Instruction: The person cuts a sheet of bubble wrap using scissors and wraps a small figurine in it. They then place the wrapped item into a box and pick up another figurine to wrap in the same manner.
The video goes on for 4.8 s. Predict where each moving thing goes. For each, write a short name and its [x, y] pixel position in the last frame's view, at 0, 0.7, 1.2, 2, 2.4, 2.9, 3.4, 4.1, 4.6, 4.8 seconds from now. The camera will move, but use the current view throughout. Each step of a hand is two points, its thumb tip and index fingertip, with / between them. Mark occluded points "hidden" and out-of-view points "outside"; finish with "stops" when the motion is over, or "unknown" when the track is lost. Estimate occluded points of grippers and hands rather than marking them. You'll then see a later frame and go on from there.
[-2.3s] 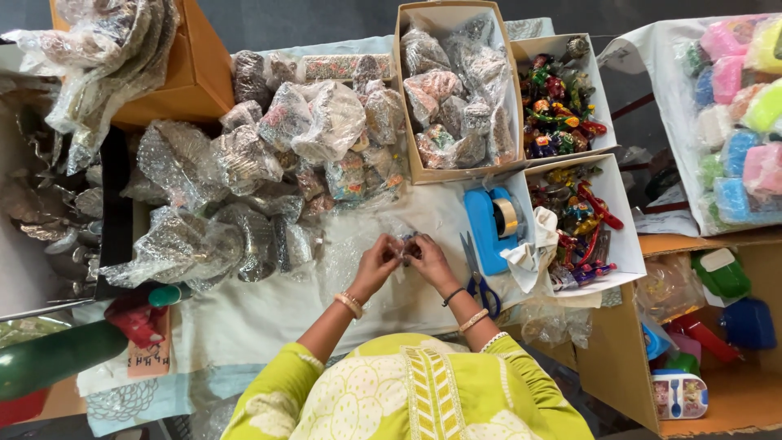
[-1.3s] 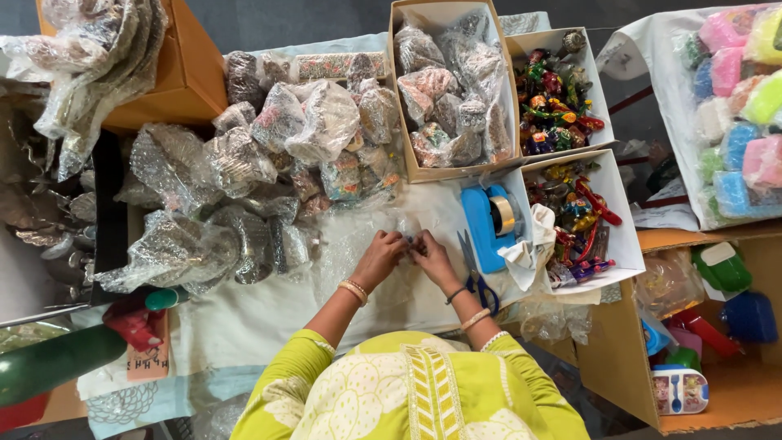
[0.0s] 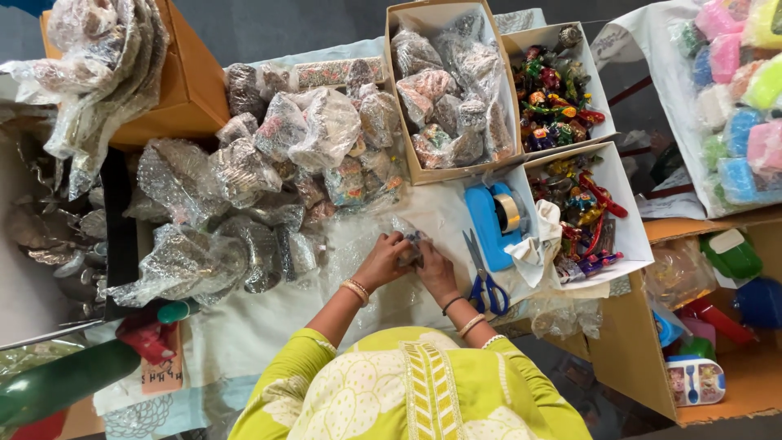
left hand: [410, 268]/[410, 249] [401, 268]/[412, 252] [402, 273]/[409, 250] [389, 243]/[371, 229] [396, 231]/[391, 219] [404, 256]/[411, 246] [404, 265]/[408, 256] [411, 265]/[414, 248] stops
right hand: [415, 261]/[419, 245] [419, 262]/[423, 247] [419, 256]/[422, 239] [406, 259]/[415, 232] [404, 260]/[405, 236] [402, 259]/[421, 229] [411, 254]/[422, 244] [421, 255]/[426, 233] [419, 252]/[420, 249] [419, 255]/[420, 251]

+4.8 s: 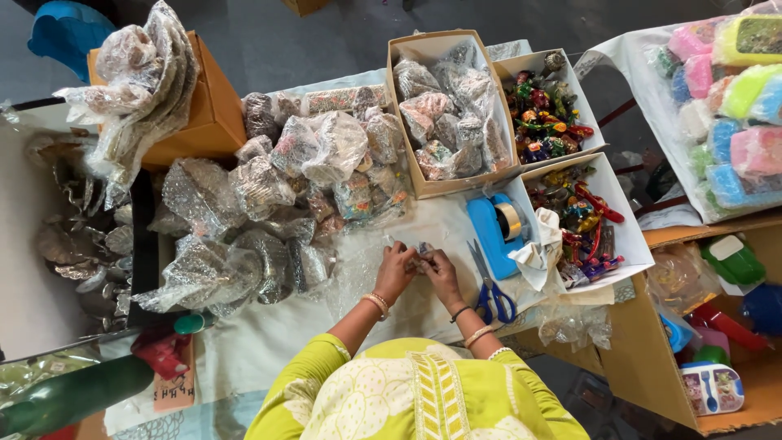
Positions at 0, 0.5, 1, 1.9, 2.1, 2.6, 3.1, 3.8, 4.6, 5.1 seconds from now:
left hand: [414, 269]/[416, 256] [416, 271]/[417, 255] [413, 266]/[412, 247] [420, 263]/[413, 246] [421, 263]/[413, 246] [421, 263]/[413, 247] [420, 267]/[411, 249] [416, 262]/[406, 243] [428, 259]/[422, 241] [424, 256]/[425, 248]
right hand: [423, 262]/[424, 258] [421, 265]/[423, 256] [423, 262]/[423, 256] [424, 266]/[433, 258] [422, 267]/[433, 255] [426, 268]/[433, 252] [428, 273]/[429, 261] [416, 287]/[420, 257] [451, 260]/[446, 249] [446, 261]/[437, 253]

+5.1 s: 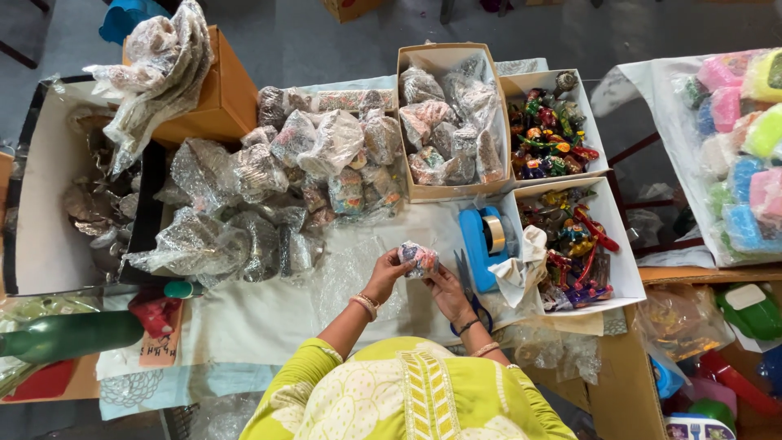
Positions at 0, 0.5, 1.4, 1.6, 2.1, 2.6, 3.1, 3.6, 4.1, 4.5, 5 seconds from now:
small blue and pink figurine: [418, 258] [414, 255] [309, 216] [310, 207] stops
clear bubble wrap sheet: [418, 258] [414, 255] [309, 217] [310, 208] stops
left hand: [412, 260]/[415, 253] [407, 254]/[413, 250] [300, 218]/[304, 214] [299, 207]/[302, 204] [300, 205]/[299, 205] [290, 207]/[273, 207] [304, 211]/[286, 204] [298, 213]/[281, 202] [378, 293]/[378, 263] [374, 276]/[374, 253] [358, 285]/[362, 265]
right hand: [434, 269]/[426, 260] [426, 271]/[422, 258] [406, 279]/[407, 269] [407, 279]/[408, 269] [407, 277]/[407, 267] [408, 276]/[408, 266] [408, 275]/[408, 266] [410, 274]/[410, 265] [414, 275]/[415, 267] [417, 277]/[419, 267] [431, 263]/[433, 257]

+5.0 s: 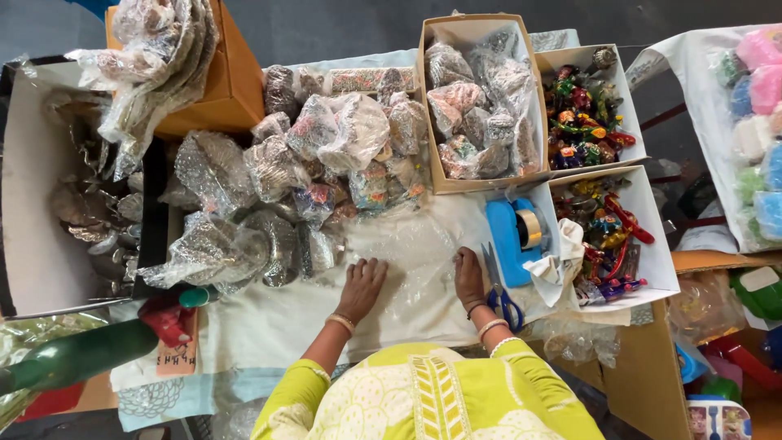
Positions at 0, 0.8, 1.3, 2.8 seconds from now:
left hand: [380, 281]/[384, 260] [398, 280]/[399, 250] [400, 284]/[401, 255] [400, 282]/[400, 260]
right hand: [456, 257]/[458, 250] [490, 257]/[491, 250] [595, 141]/[600, 138] [634, 118]/[634, 124]

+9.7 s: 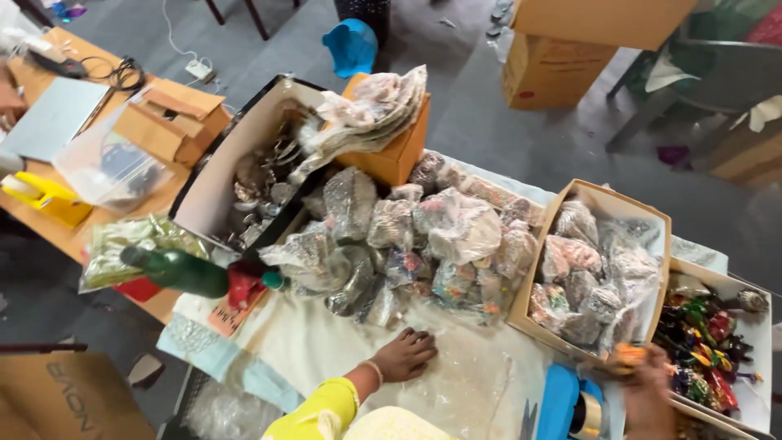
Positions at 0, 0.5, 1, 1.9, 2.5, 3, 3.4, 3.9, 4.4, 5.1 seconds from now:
black and orange figurine: [628, 357] [438, 326] [431, 325] [436, 333] [437, 331] [438, 331] [439, 328] [434, 329] [438, 328] [445, 328]
clear bubble wrap sheet: [464, 373] [464, 373] [464, 373] [433, 338] [435, 337] [436, 337] [433, 336] [419, 334] [433, 333] [441, 329]
left hand: [424, 367]/[434, 350] [403, 339]/[409, 319] [400, 338]/[407, 315] [422, 337]/[438, 321] [423, 334]/[427, 318] [423, 335]/[424, 315] [422, 346]/[432, 330] [393, 369]/[402, 357] [419, 342]/[436, 335] [437, 321]/[441, 314]
right hand: [640, 360]/[643, 349] [436, 328]/[445, 321] [437, 328]/[442, 324] [459, 327]/[459, 322] [451, 326]/[454, 317] [440, 359]/[439, 346] [439, 347]/[441, 339] [441, 343]/[442, 334] [448, 348]/[441, 326] [445, 330]/[454, 330]

